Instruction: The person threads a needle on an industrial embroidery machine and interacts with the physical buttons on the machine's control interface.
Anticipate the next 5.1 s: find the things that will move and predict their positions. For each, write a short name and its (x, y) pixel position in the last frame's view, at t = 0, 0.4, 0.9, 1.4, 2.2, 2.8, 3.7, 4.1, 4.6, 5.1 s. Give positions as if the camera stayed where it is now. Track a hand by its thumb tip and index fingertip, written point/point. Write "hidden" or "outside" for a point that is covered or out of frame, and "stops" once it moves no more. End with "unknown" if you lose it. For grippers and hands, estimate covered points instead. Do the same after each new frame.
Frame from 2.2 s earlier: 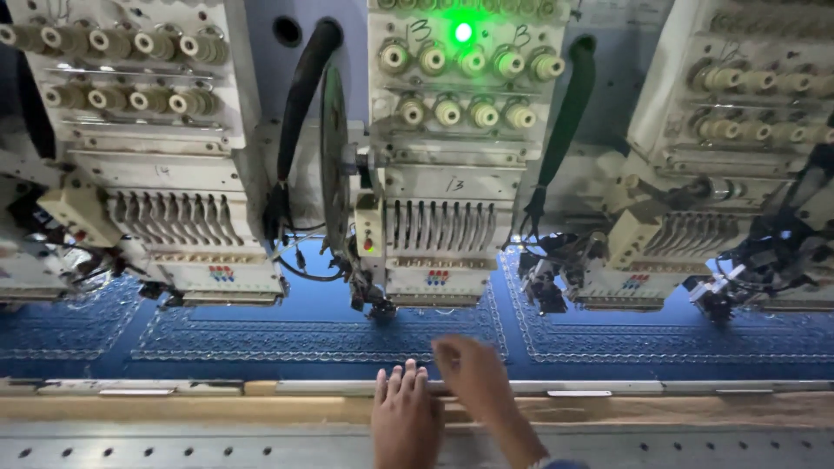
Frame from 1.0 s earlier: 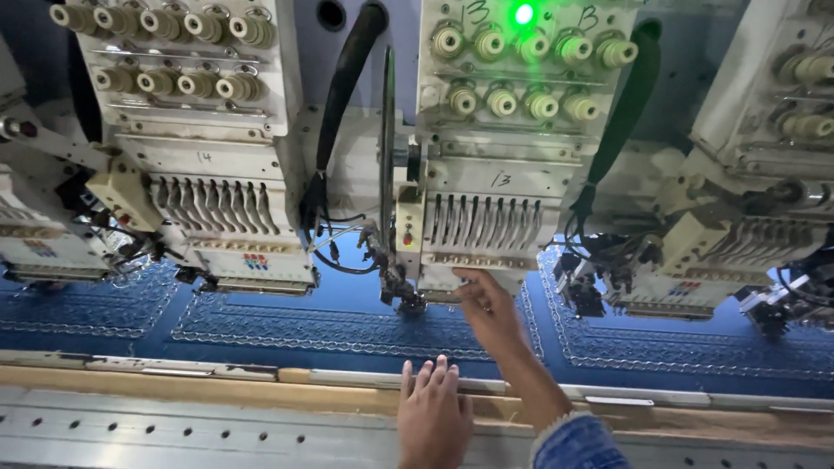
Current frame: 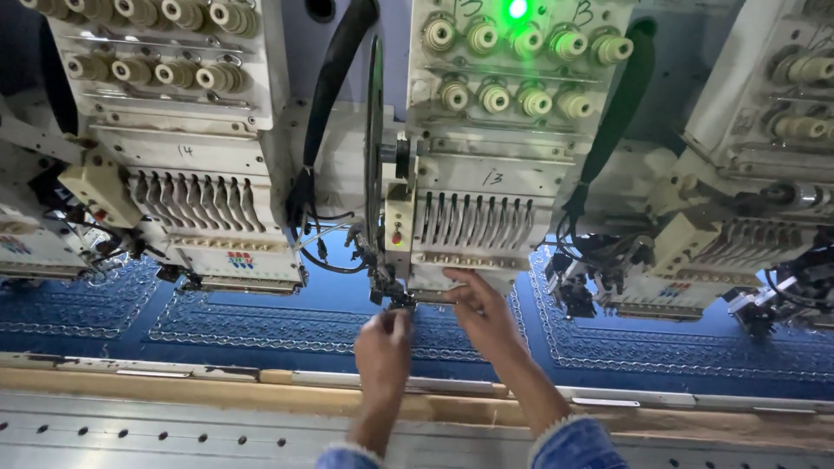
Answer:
thin embroidery thread: hidden hidden hidden hidden (426, 288) (428, 291) (450, 333) (451, 321) (451, 306) (449, 301)
left hand: (404, 313)/(410, 316) (417, 295)/(412, 299) (417, 292)/(412, 298) (419, 295)/(415, 302) (417, 285)/(415, 299) (413, 290)/(412, 308) (443, 349)/(450, 358) (441, 320)/(445, 327) (442, 306)/(449, 332) (436, 303)/(437, 318)
right hand: (453, 304)/(444, 272) (460, 307)/(445, 272) (458, 311)/(444, 275) (459, 309)/(446, 273) (452, 283)/(452, 270) (446, 290)/(447, 289) (446, 351)/(436, 354) (461, 323)/(457, 334) (463, 310)/(462, 304) (461, 295)/(459, 289)

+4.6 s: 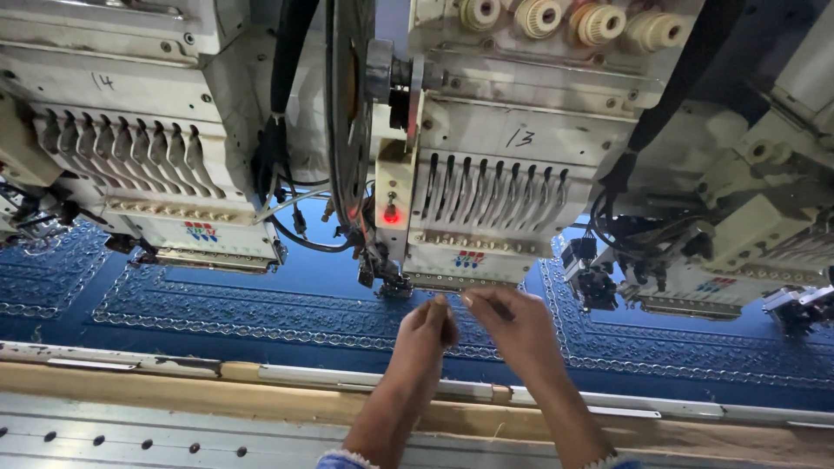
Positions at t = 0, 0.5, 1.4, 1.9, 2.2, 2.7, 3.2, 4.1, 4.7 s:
thin embroidery thread: (452, 297) (450, 291) (446, 289) (451, 292) (458, 325) (444, 334) (441, 356) (413, 335) (430, 344)
left hand: (441, 296)/(448, 327) (434, 292)/(435, 309) (443, 293)/(441, 305) (446, 302)/(450, 305) (459, 364)/(464, 356) (441, 330)/(449, 341) (390, 363)/(392, 376) (377, 388)/(398, 370) (393, 371)/(394, 377)
right hand: (467, 303)/(465, 294) (465, 286)/(463, 278) (457, 282)/(457, 281) (459, 291)/(457, 282) (464, 319)/(459, 314) (444, 448)/(431, 453) (464, 351)/(452, 359) (438, 324)/(436, 344) (463, 324)/(452, 322)

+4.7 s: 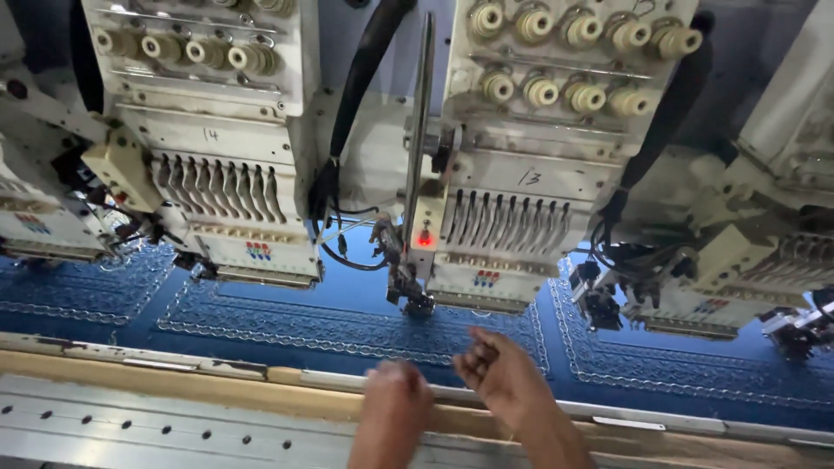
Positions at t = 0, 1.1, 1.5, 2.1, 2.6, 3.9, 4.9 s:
thin embroidery thread: (450, 354) (479, 376) (468, 357) (454, 354) (443, 345) (457, 349) (455, 318)
left hand: (415, 379)/(416, 385) (459, 392)/(471, 401) (466, 351)/(461, 354) (453, 353)/(457, 351) (429, 338)/(429, 333) (447, 343)/(445, 361) (443, 348)/(451, 314)
right hand: (480, 335)/(470, 333) (488, 370)/(483, 379) (509, 422)/(502, 431) (455, 367)/(447, 375) (469, 357)/(463, 357) (464, 355)/(456, 357) (463, 320)/(466, 321)

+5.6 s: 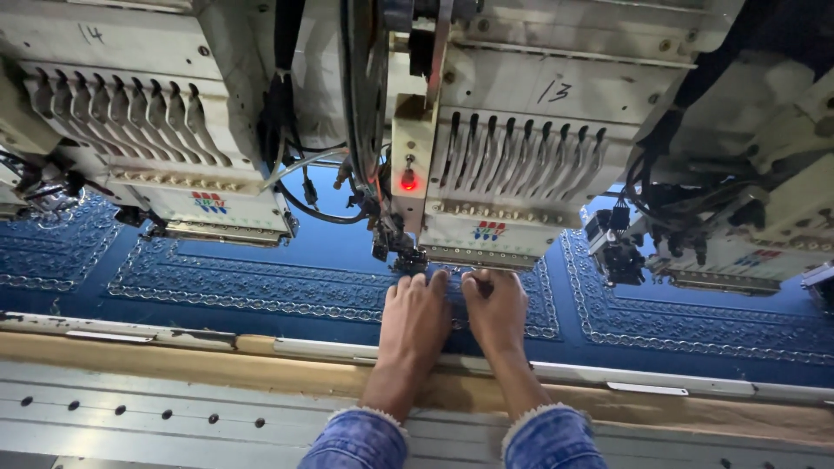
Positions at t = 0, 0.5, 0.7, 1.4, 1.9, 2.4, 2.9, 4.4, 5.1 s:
left hand: (445, 303)/(445, 277) (443, 304)/(439, 279) (445, 304)/(439, 280) (439, 299)/(437, 279) (439, 299)/(436, 280) (437, 298)/(434, 281) (436, 297)/(435, 282) (435, 299)/(433, 283) (441, 282)/(445, 274)

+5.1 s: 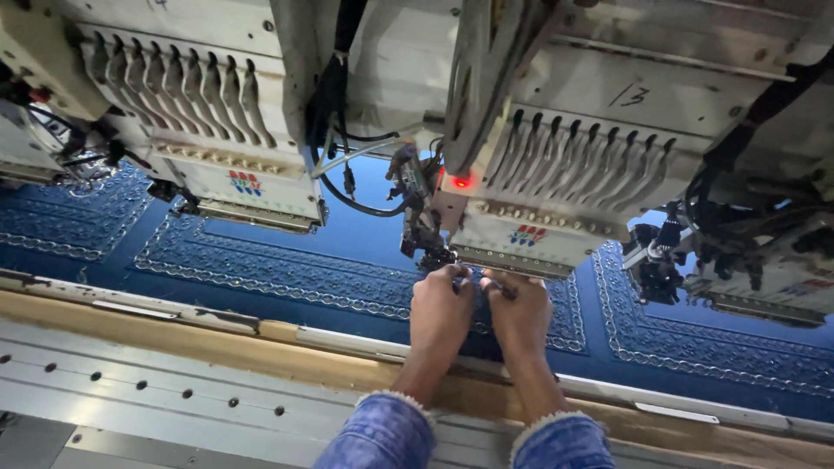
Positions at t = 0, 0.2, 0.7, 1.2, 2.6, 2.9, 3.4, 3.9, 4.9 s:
thin embroidery thread: (477, 274) (479, 275) (480, 274) (485, 278) (493, 315) (504, 330) (507, 304) (465, 325) (489, 307)
left hand: (466, 282)/(470, 275) (467, 279)/(476, 274) (466, 279)/(469, 277) (478, 283)/(476, 276) (476, 350)/(511, 348) (496, 367)/(505, 389) (459, 321)/(475, 346) (454, 339)/(470, 331) (485, 300)/(482, 333)
right hand: (486, 285)/(485, 271) (487, 282)/(486, 271) (491, 289)/(493, 272) (495, 297)/(491, 277) (500, 292)/(495, 285) (508, 308)/(501, 307) (524, 314)/(509, 286) (477, 330)/(483, 370) (500, 324)/(489, 321)

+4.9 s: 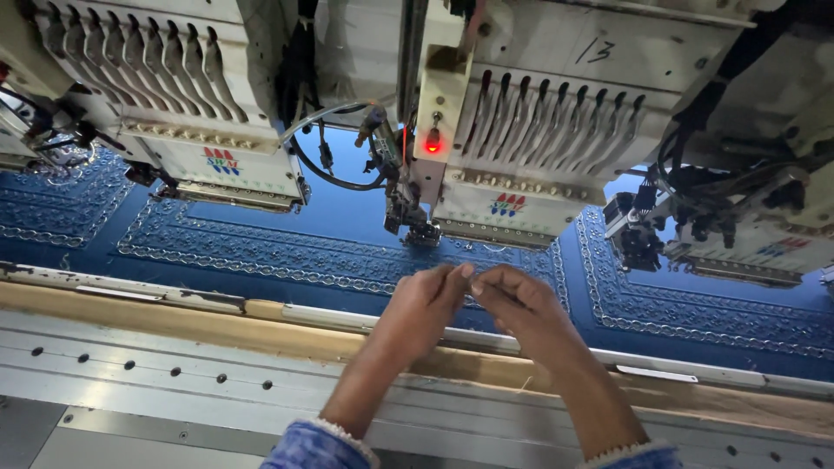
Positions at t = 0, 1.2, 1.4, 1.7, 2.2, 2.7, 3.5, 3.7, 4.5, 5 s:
thin embroidery thread: (470, 278) (456, 271) (456, 263) (462, 256) (459, 258) (457, 285) stops
left hand: (466, 270)/(465, 303) (438, 264)/(438, 283) (437, 268)/(432, 280) (441, 274)/(427, 286) (435, 267)/(431, 285) (451, 268)/(455, 290) (457, 272)/(447, 306) (453, 278)/(448, 297) (452, 284)/(448, 297) (446, 275)/(441, 299)
right hand: (482, 293)/(472, 292) (473, 277)/(468, 272) (467, 268)/(468, 264) (474, 259)/(477, 258) (467, 258)/(467, 270) (465, 290)/(460, 292) (467, 294)/(461, 293) (466, 294)/(461, 290) (465, 295)/(462, 292) (463, 295)/(459, 298)

